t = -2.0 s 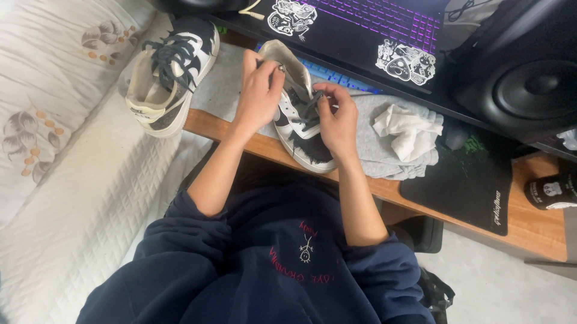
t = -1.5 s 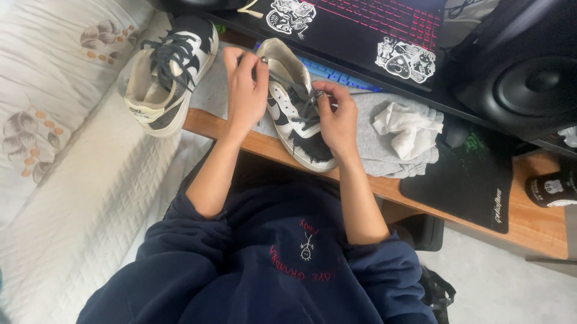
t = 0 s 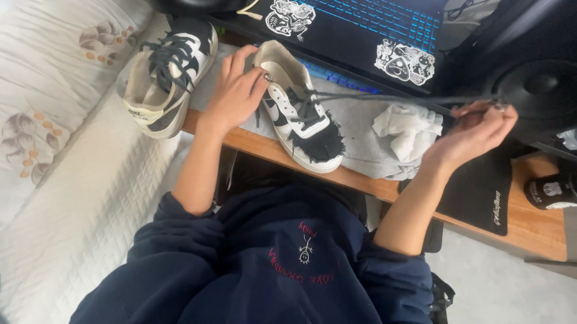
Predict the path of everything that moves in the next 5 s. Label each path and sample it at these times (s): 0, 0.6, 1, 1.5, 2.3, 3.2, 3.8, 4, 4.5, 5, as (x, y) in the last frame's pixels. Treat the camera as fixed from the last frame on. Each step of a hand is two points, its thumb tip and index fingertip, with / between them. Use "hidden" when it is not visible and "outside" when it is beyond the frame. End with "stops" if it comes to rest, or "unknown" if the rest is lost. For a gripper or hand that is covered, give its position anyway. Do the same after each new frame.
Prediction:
black and white sneaker: (298, 108) (296, 109) (294, 105) (294, 105) (288, 106) (287, 103) (287, 102) (286, 103) (290, 99) (290, 99)
dark gray shoelace: (329, 98) (313, 107) (308, 107) (309, 108) (295, 121) (291, 120) (277, 138) (281, 126) (273, 133) (275, 129)
left hand: (266, 77)/(265, 84) (277, 65)/(267, 77) (288, 101)/(281, 114) (226, 96)/(223, 101) (265, 118)/(261, 113) (273, 112)/(276, 108) (274, 109)/(257, 124) (275, 108)/(261, 119) (250, 105)/(263, 115) (248, 127)/(261, 115)
right hand: (497, 108)/(492, 108) (326, 120)/(324, 108) (307, 118)/(299, 121) (379, 103)/(368, 127) (310, 116)/(306, 104) (293, 118)/(293, 105) (293, 124)/(293, 108) (291, 125)/(292, 107) (270, 140)/(269, 125) (282, 123)/(280, 119)

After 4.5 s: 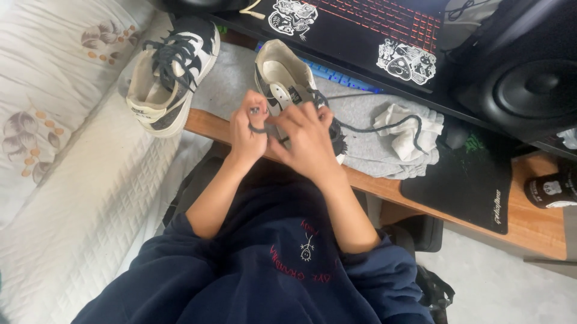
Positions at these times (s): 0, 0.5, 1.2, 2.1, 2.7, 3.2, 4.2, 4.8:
black and white sneaker: (292, 97) (292, 97) (292, 97) (292, 97) (290, 105) (291, 106) (295, 112) (297, 109)
dark gray shoelace: (275, 133) (277, 129) (304, 119) (288, 133) (278, 146) (280, 142) (288, 143) (307, 111)
left hand: (253, 104)/(265, 115) (250, 127)/(263, 115) (242, 106)/(268, 113) (286, 122)/(289, 114) (279, 109)/(281, 107) (282, 112)/(284, 112) (292, 105)/(293, 86) (272, 86)/(290, 98)
right hand: (272, 140)/(271, 125) (284, 123)/(282, 119) (265, 141)/(263, 138) (290, 127)/(291, 119) (308, 115)/(298, 107) (308, 117)/(297, 109) (299, 108)/(296, 107) (355, 75)/(343, 53)

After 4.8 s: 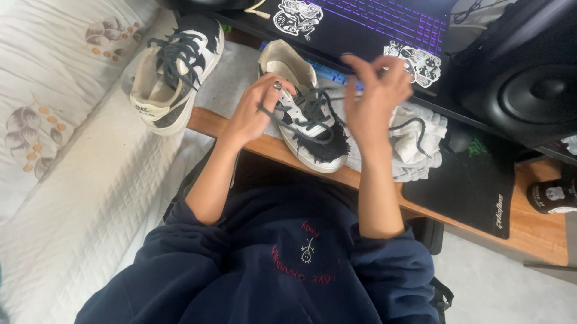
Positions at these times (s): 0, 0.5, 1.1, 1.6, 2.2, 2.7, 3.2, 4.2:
dark gray shoelace: (311, 110) (312, 102) (296, 106) (312, 102) (317, 101) (324, 100) (323, 100) (340, 111)
left hand: (278, 84)/(295, 96) (271, 82)/(292, 94) (275, 78)/(292, 87) (286, 97)/(293, 92) (289, 107)/(291, 94) (297, 104)/(301, 100) (298, 107)/(298, 103) (320, 64)/(305, 85)
right hand: (361, 74)/(349, 52) (343, 64)/(342, 63) (305, 99)/(307, 98) (348, 77)/(341, 76) (409, 70)/(401, 66) (368, 97)/(366, 81) (394, 91)/(392, 75) (415, 85)/(374, 107)

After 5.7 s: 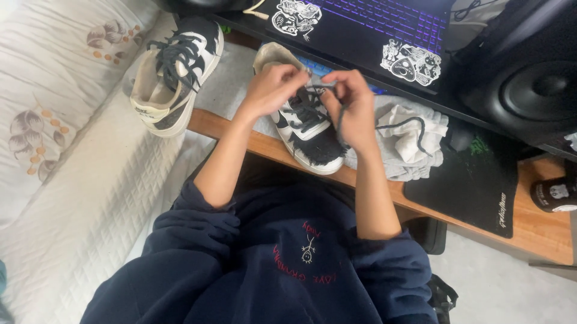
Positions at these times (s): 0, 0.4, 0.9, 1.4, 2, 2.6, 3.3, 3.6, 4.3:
left hand: (310, 74)/(303, 89) (305, 77)/(301, 90) (305, 75)/(301, 89) (300, 73)/(299, 90) (307, 83)/(308, 82) (304, 84)/(305, 80) (293, 77)/(295, 86) (268, 50)/(297, 63) (293, 70)/(290, 58)
right hand: (324, 94)/(325, 81) (318, 91)/(318, 85) (327, 78)/(320, 74) (324, 76)/(320, 74) (323, 76)/(318, 74) (318, 80)/(315, 77) (321, 85)/(318, 81) (359, 83)/(343, 92) (318, 92)/(309, 85)

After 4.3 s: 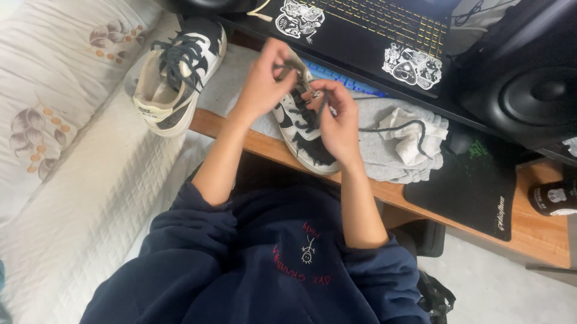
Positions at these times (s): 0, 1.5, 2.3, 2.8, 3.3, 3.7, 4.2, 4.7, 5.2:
dark gray shoelace: (308, 103) (300, 95) (307, 102) (306, 102) (307, 102) (311, 105) (317, 109) (345, 98) (345, 116)
left hand: (295, 71)/(292, 60) (236, 48)/(229, 57) (297, 79)/(296, 79) (296, 83)/(297, 88) (288, 77)/(284, 90) (294, 81)/(293, 79) (310, 116)/(300, 99) (355, 156)/(359, 122) (299, 137)/(307, 122)
right hand: (320, 94)/(311, 87) (320, 97)/(314, 88) (327, 104)/(316, 81) (319, 103)/(322, 83) (319, 102)/(317, 90) (350, 117)/(335, 118) (355, 137)/(356, 121) (400, 112)/(415, 91) (408, 126)/(417, 89)

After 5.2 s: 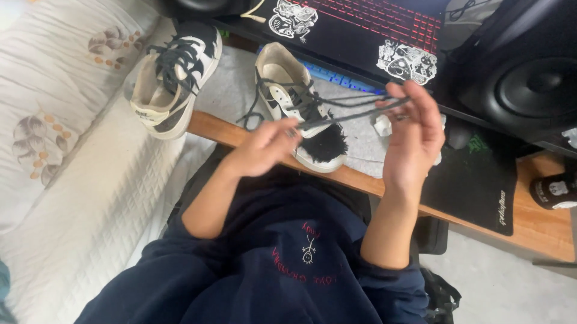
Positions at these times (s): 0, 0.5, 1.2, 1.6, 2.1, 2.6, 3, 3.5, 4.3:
dark gray shoelace: (338, 115) (299, 117) (278, 117) (278, 118) (277, 119) (274, 119) (276, 114) (281, 111) (284, 105)
left hand: (294, 137)/(302, 122) (255, 99)/(267, 96) (272, 105)/(276, 101) (278, 106)/(281, 104) (280, 106)/(283, 102) (281, 106)/(278, 100) (281, 94)/(280, 80) (264, 77)/(283, 91) (252, 75)/(281, 91)
right hand: (400, 122)/(407, 85) (332, 141)/(327, 135) (301, 102)/(290, 98) (297, 105)/(287, 102) (297, 104)/(285, 96) (293, 103)/(288, 100) (289, 101)/(288, 100) (289, 98)/(289, 96) (292, 97)/(283, 91)

